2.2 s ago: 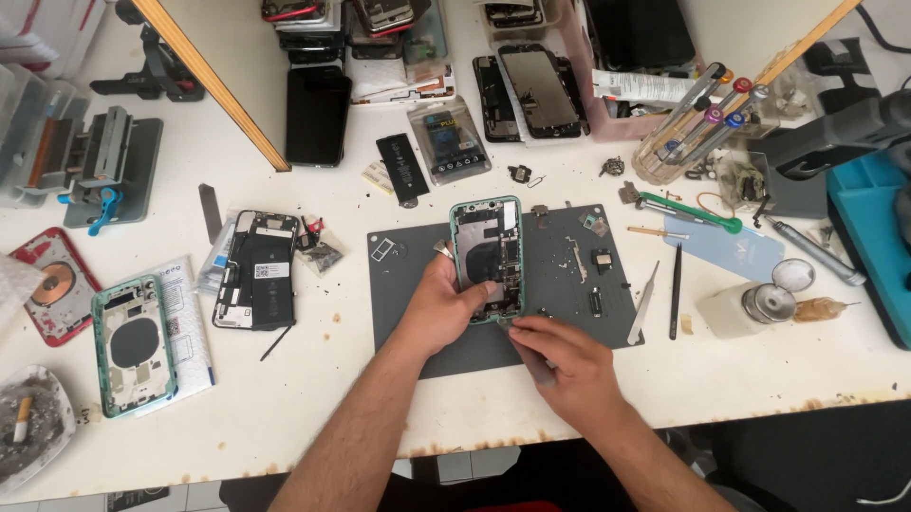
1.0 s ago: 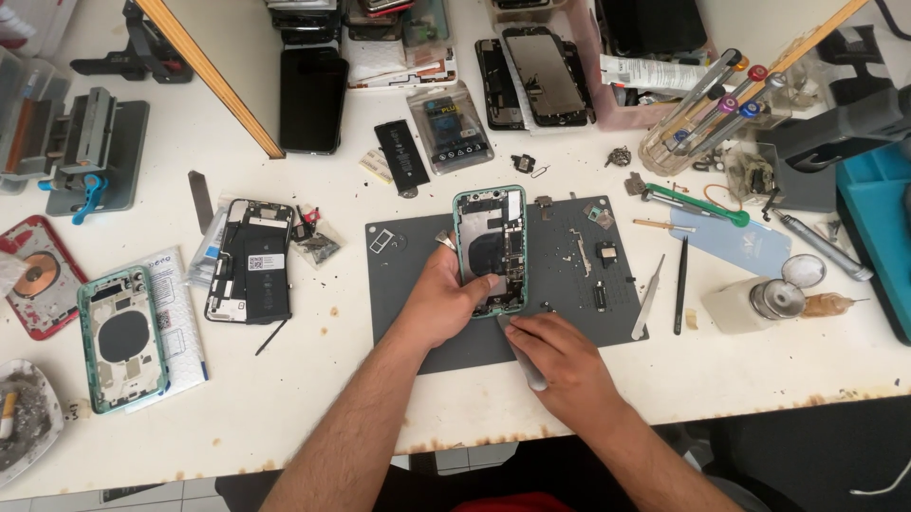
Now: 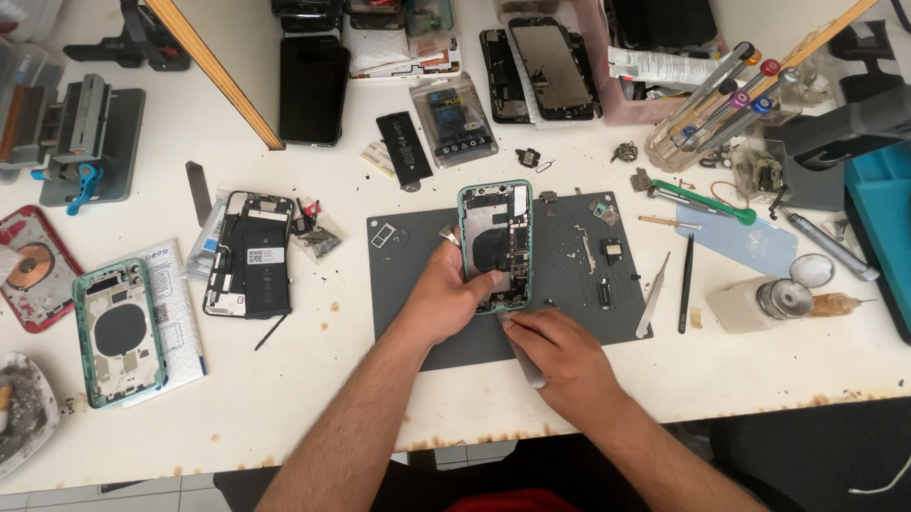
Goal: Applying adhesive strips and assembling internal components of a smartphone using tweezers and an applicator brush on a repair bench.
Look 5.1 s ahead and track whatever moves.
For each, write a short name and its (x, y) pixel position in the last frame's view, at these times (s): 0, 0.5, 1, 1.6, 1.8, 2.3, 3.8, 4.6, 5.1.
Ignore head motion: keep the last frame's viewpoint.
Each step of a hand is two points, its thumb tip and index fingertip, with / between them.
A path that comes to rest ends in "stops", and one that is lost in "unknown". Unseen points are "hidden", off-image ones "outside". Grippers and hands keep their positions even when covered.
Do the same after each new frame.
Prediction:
flat metal pry tool: (525, 360) (525, 359) (522, 362) (519, 362) (520, 366) (566, 342) (731, 308) hidden hidden
silver tweezers: (653, 297) (653, 297) (653, 297) (653, 297) (653, 297) (653, 297) (653, 297) (655, 295) (672, 294)
left hand: (499, 269)/(493, 238) (498, 270)/(494, 236) (498, 271)/(493, 238) (498, 271)/(493, 239) (500, 271)/(501, 234) (494, 281)/(496, 245) (509, 277)/(506, 235) (499, 288)/(504, 239) (504, 282)/(506, 239)
right hand: (515, 342)/(506, 325) (506, 339)/(505, 325) (508, 336)/(507, 327) (505, 335)/(504, 328) (540, 338)/(504, 328) (541, 325)/(536, 329) (735, 335)/(731, 331) (673, 303)/(658, 293) (682, 299)/(674, 286)

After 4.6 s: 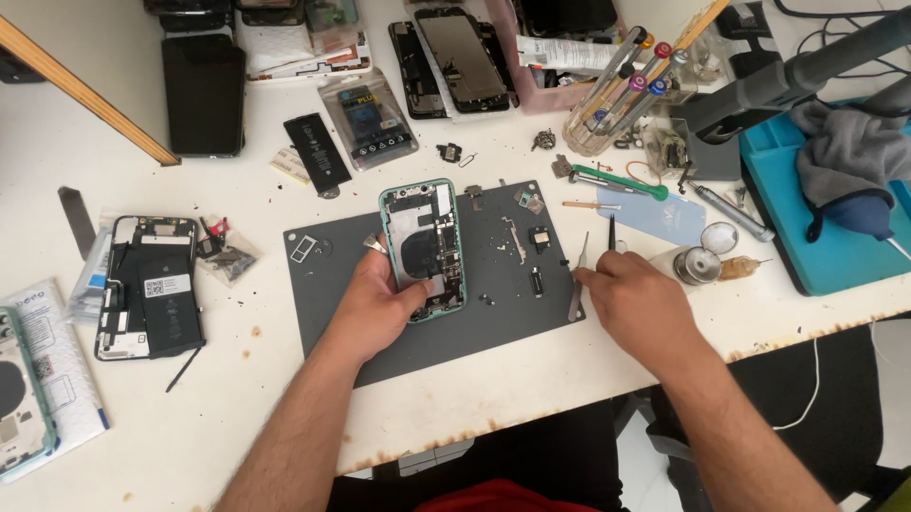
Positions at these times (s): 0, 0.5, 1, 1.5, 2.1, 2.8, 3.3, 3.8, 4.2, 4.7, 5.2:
silver tweezers: (579, 277) (589, 276) (520, 254) (518, 257) (499, 258) (497, 264) stops
right hand: (598, 283)/(584, 274) (601, 279)/(594, 268) (515, 262)/(508, 254) (510, 263)/(505, 255) (489, 273)/(479, 264) (486, 279)/(479, 272) stops

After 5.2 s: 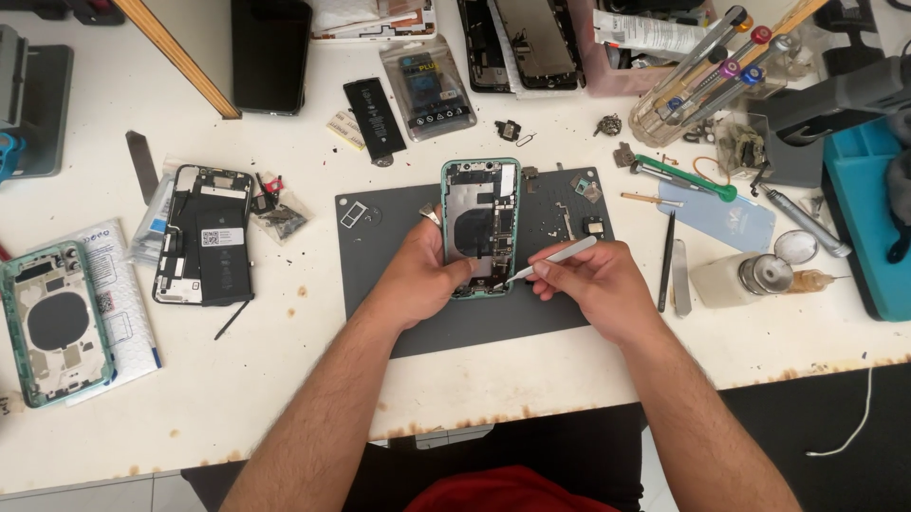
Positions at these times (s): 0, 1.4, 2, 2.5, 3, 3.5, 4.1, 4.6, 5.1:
silver tweezers: (552, 259) (554, 262) (556, 279) (541, 282) stops
right hand: (537, 271)/(532, 264) (535, 277)/(529, 269) (548, 288)/(544, 275) (534, 278)/(526, 273) (532, 281)/(527, 274) (532, 281)/(526, 276) (531, 277)/(525, 271) stops

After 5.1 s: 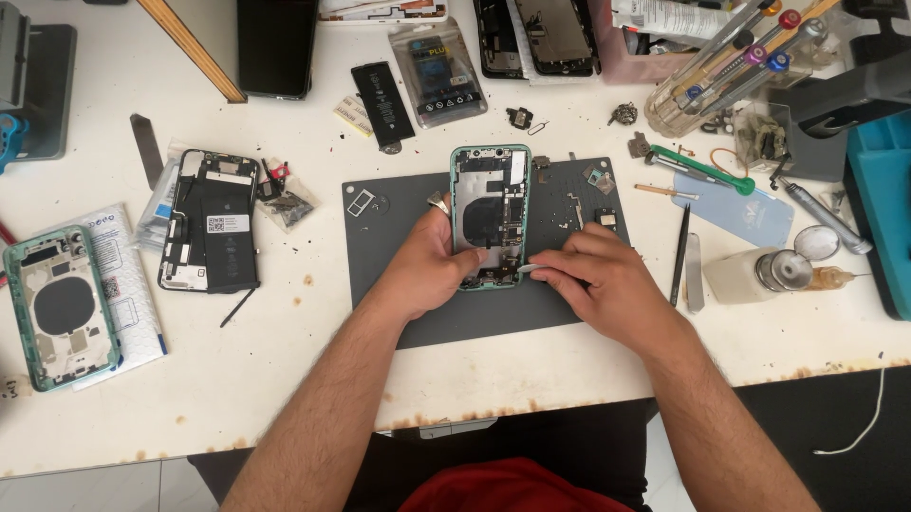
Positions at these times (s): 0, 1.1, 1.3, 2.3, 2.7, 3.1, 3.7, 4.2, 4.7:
teal phone chassis with logic board: (490, 218) (491, 218) (490, 218) (476, 193) (485, 194) (484, 194) (480, 191) (472, 193) (480, 198)
silver tweezers: (549, 270) (549, 269) (549, 267) (558, 300) (551, 291) (553, 286) (564, 284) (565, 272) (494, 321)
left hand: (477, 258)/(482, 211) (481, 260)/(486, 212) (487, 260)/(492, 210) (459, 234)/(470, 177) (450, 224)/(474, 185) (449, 218)/(474, 186) (447, 221)/(467, 185) (461, 223)/(471, 185) (469, 227)/(476, 198)
right hand: (535, 270)/(529, 262) (535, 271)/(532, 263) (540, 267)/(536, 261) (551, 308)/(555, 289) (543, 298)/(552, 280) (550, 291)/(548, 278) (557, 286)/(560, 276) (560, 286)/(563, 268) (499, 295)/(494, 289)

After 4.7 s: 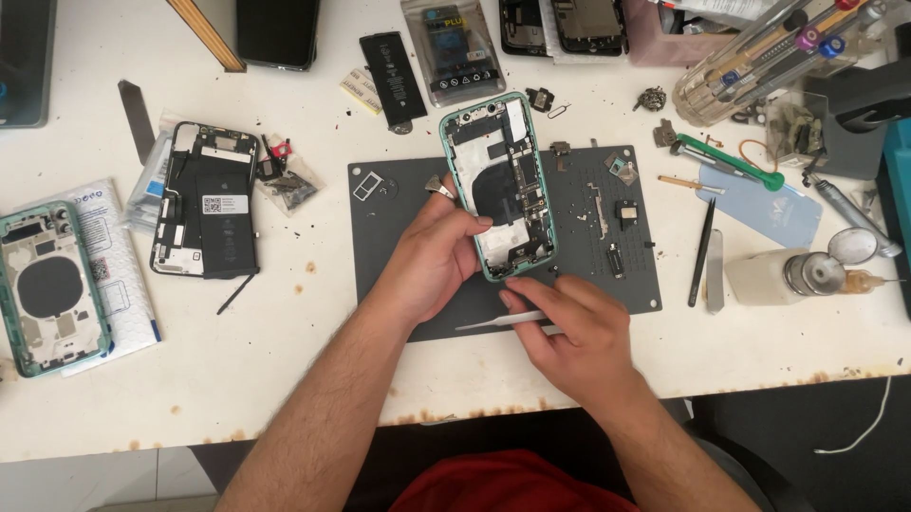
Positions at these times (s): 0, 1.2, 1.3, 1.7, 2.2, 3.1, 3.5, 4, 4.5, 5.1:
teal phone chassis with logic board: (498, 186) (497, 185) (486, 180) (469, 176) (470, 181) (484, 194) (495, 200) (494, 193) (505, 201) (523, 249)
silver tweezers: (510, 319) (546, 291) (587, 271) (585, 285) (598, 264) (569, 277) (587, 226) (573, 206) (594, 204) (644, 204)
left hand: (486, 217)/(493, 186) (490, 205)/(502, 181) (479, 204)/(483, 180) (462, 198)/(466, 174) (458, 198)/(463, 179) (445, 166)/(494, 158) (448, 182)/(510, 171) (451, 183)/(512, 166) (466, 189)/(526, 176) (468, 196)/(537, 220)
right hand: (515, 292)/(511, 286) (529, 277)/(526, 266) (566, 257)/(564, 246) (590, 288)/(579, 267) (600, 276)/(595, 257) (573, 281)/(571, 286) (608, 232)/(595, 228) (595, 213)/(585, 204) (607, 216)/(592, 204) (612, 198)/(588, 216)

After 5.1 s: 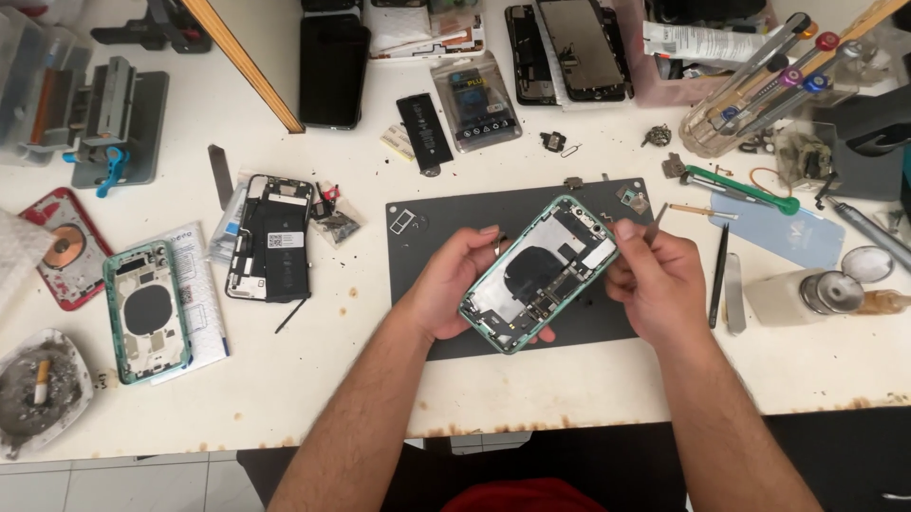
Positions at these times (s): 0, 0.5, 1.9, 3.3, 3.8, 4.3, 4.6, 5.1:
teal phone chassis with logic board: (541, 274) (508, 219) (501, 276) stops
silver tweezers: (652, 232) (627, 239) (539, 252) (548, 261) (833, 306) (898, 329) (907, 333) outside
left hand: (489, 229)/(551, 248) (422, 200)/(496, 170) (460, 202)/(532, 217) (464, 204)/(544, 226) (452, 205)/(534, 237) stops
right hand: (622, 227)/(601, 244) (589, 251)/(577, 261) (550, 267)/(543, 248) (546, 269)/(546, 259) (813, 302)/(815, 278) outside/(910, 328) outside/(909, 331) outside

